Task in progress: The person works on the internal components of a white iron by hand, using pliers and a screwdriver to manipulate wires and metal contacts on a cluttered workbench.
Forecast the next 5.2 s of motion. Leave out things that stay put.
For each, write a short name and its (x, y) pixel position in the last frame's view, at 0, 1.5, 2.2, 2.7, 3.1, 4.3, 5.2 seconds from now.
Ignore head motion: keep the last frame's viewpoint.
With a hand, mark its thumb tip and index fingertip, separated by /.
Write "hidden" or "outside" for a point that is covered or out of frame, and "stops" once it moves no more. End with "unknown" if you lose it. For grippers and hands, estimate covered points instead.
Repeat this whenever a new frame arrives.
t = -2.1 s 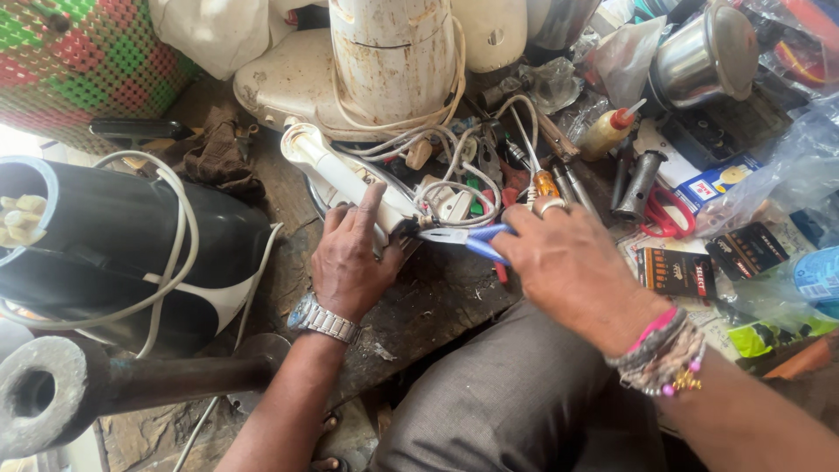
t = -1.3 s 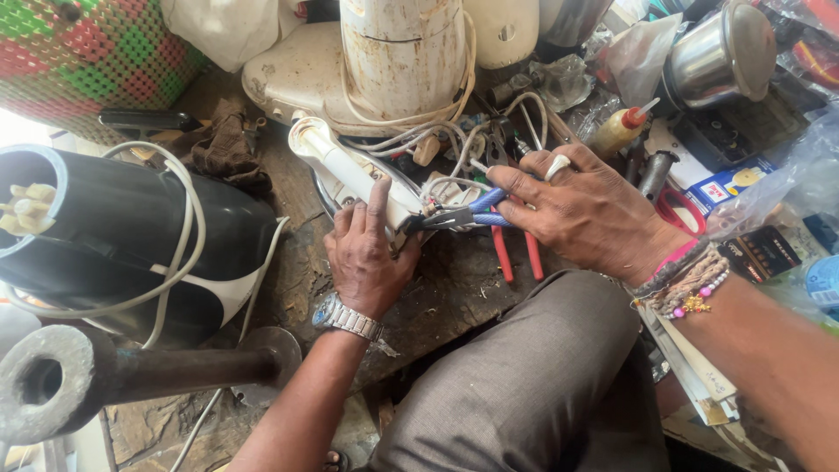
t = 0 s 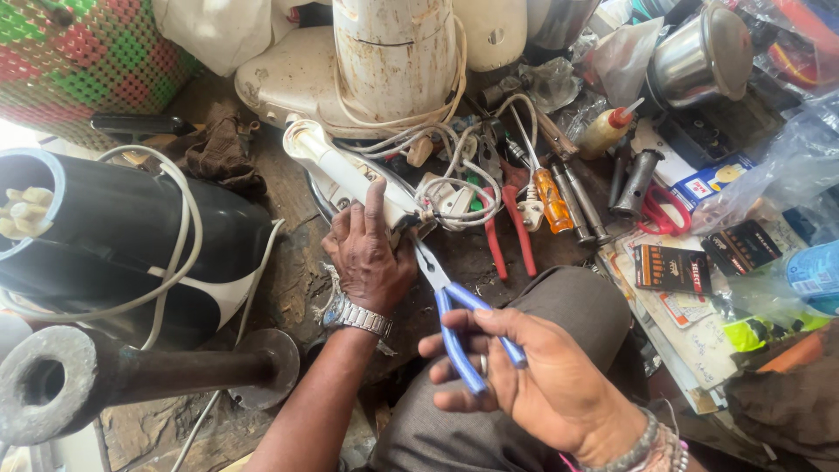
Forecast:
blue-handled long-nose pliers: (444, 291) (383, 290) (424, 290) (439, 303) (432, 291) (460, 302) (446, 290)
left hand: (411, 236)/(375, 178) (409, 228)/(372, 176) (413, 235)/(374, 179) (414, 239)/(377, 178) (413, 238)/(377, 177) (406, 252)/(379, 178) (407, 249)/(379, 178)
right hand: (491, 314)/(447, 326) (392, 310)/(365, 308) (444, 306)/(427, 321) (461, 326)/(442, 336) (451, 309)/(431, 323) (473, 339)/(466, 349) (459, 326)/(452, 340)

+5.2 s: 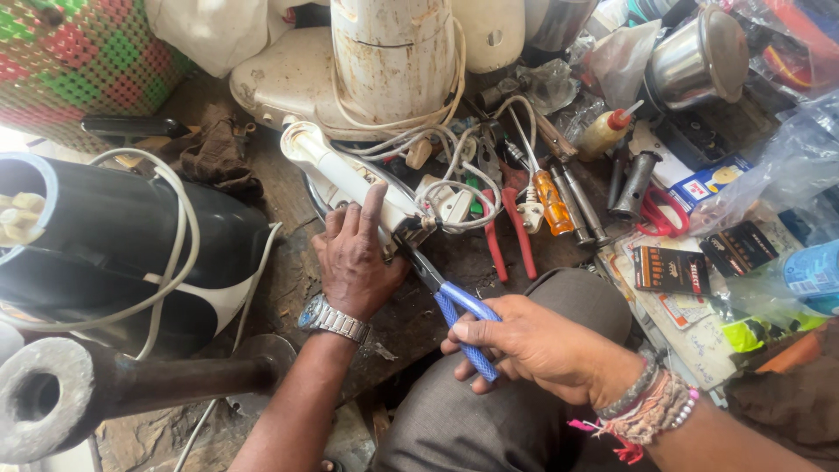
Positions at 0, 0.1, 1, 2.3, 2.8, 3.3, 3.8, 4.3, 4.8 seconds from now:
blue-handled long-nose pliers: (447, 294) (447, 296) (460, 288) (478, 274) (474, 306) (444, 288) stops
red-handled combination pliers: (502, 211) (502, 211) (502, 211) (502, 211) (502, 211) (502, 211) (502, 214) (561, 103) (489, 299)
right hand: (459, 330)/(451, 343) (460, 327)/(453, 343) (471, 318)/(476, 325) (489, 306)/(505, 299) (517, 329)/(485, 303) (543, 221)/(540, 210) (524, 235)/(534, 200) (567, 128)/(564, 119) (512, 345)/(479, 316)

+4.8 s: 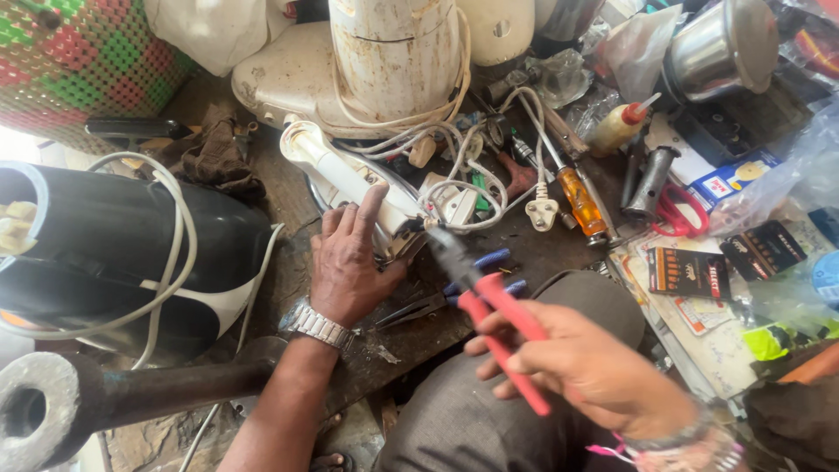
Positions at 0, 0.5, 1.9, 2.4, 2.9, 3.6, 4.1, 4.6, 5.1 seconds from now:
red-handled combination pliers: (492, 308) (462, 303) (462, 306) (467, 304) (469, 304) (469, 302) (490, 295) (563, 217) (537, 198)
left hand: (404, 263)/(379, 183) (395, 268)/(380, 185) (395, 268)/(381, 186) (393, 269)/(381, 187) (395, 249)/(378, 185) (399, 255)/(380, 189) (410, 250)/(376, 184) (397, 232)/(369, 182) (401, 235)/(371, 180)
right hand: (515, 357)/(482, 325) (480, 334)/(453, 322) (481, 333)/(453, 319) (492, 347)/(467, 328) (486, 345)/(473, 330) (484, 340)/(469, 326) (521, 326)/(478, 307) (572, 270)/(582, 226) (442, 292)/(441, 277)

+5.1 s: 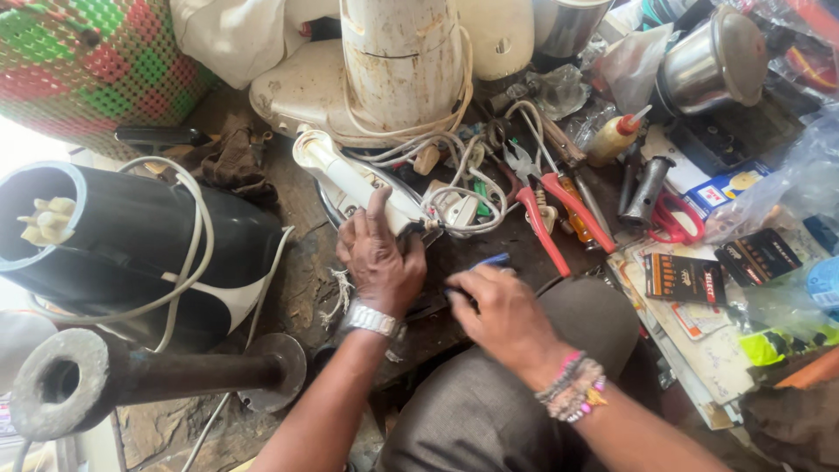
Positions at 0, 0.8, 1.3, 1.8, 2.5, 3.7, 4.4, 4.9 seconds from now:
blue-handled long-nose pliers: (443, 294) (443, 294) (443, 294) (449, 299) (524, 298) (464, 253) (543, 282) (438, 293)
left hand: (411, 238)/(384, 185) (412, 262)/(386, 190) (411, 252)/(381, 190) (414, 252)/(383, 190) (412, 253)/(382, 189) (410, 257)/(384, 190) (411, 258)/(384, 190) (413, 251)/(387, 194)
right hand: (449, 291)/(448, 277) (417, 268)/(400, 238) (424, 266)/(403, 241) (492, 311)/(469, 277) (542, 335)/(559, 316) (509, 276)/(513, 263) (605, 314)/(575, 291) (483, 296)/(466, 284)

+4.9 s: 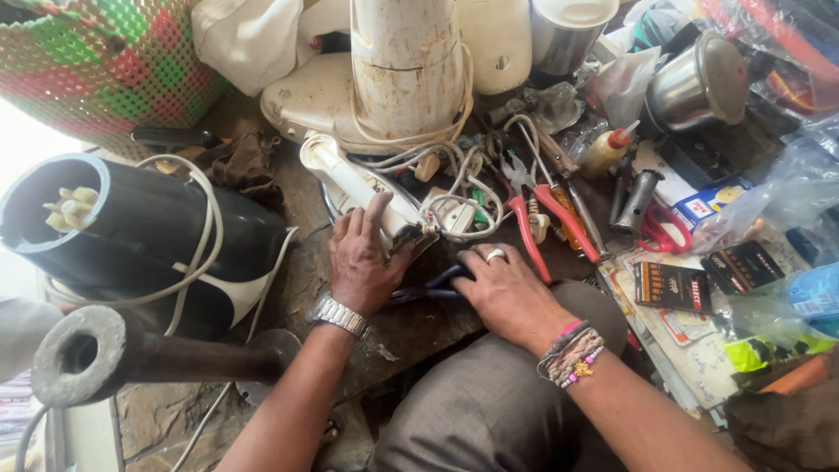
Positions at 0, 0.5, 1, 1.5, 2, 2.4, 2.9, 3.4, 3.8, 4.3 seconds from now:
left hand: (409, 247)/(386, 191) (409, 241)/(385, 189) (405, 239)/(385, 189) (407, 240)/(385, 189) (403, 237)/(384, 190) (415, 239)/(383, 193) (411, 235)/(383, 193) (394, 250)/(385, 193) stops
right hand: (476, 292)/(460, 280) (433, 227)/(428, 212) (435, 229)/(426, 210) (430, 228)/(422, 210) (427, 227)/(419, 213) (427, 222)/(418, 209) (414, 228)/(414, 216) (420, 225)/(420, 210) (431, 221)/(437, 207) (440, 261)/(440, 253)

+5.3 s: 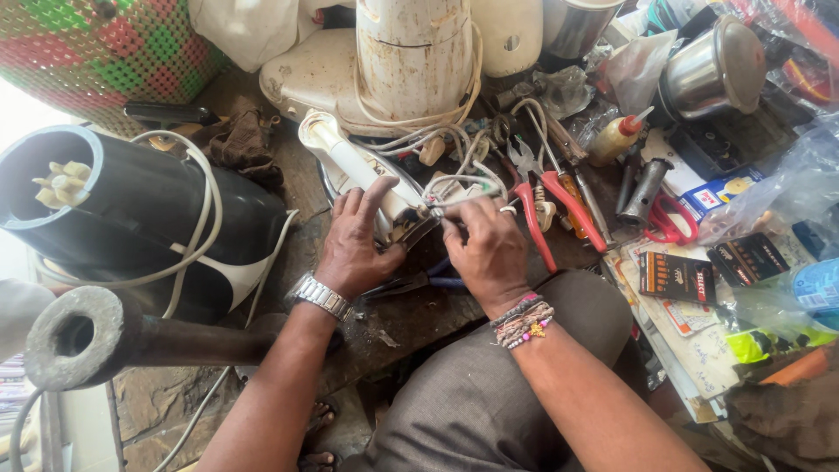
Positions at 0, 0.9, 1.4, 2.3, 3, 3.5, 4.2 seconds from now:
red-handled combination pliers: (541, 198) (541, 198) (541, 198) (541, 198) (548, 194) (501, 287) (476, 270)
right hand: (445, 222)/(452, 213) (434, 234)/(430, 221) (431, 230)/(428, 218) (460, 248)/(462, 236) (555, 219)/(568, 204) (537, 335)/(513, 284) (501, 310)/(477, 257)

